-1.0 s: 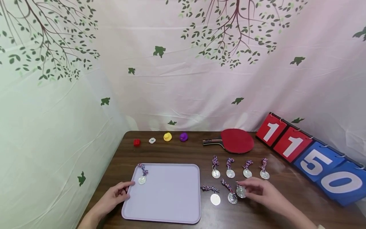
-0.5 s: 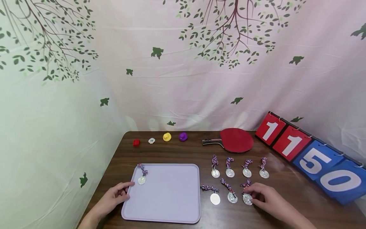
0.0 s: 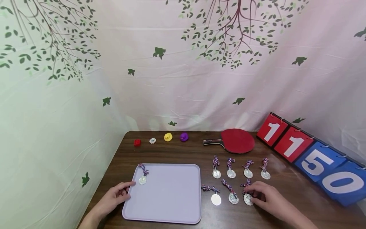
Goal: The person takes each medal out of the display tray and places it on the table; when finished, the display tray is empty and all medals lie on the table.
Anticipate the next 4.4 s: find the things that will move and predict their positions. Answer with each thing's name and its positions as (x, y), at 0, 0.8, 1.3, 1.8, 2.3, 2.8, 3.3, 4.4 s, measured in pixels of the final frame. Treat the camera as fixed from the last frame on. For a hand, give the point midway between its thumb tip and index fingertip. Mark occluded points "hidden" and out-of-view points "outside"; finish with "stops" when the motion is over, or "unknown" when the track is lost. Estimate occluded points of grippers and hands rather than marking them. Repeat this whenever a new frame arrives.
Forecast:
silver medal with striped ribbon: (142, 180) (142, 180) (142, 180) (143, 182) (146, 182) (149, 184) (160, 189) (240, 189)
right hand: (252, 197) (190, 183) (155, 181) (145, 183) (146, 184) (149, 185) (161, 190) (243, 189)

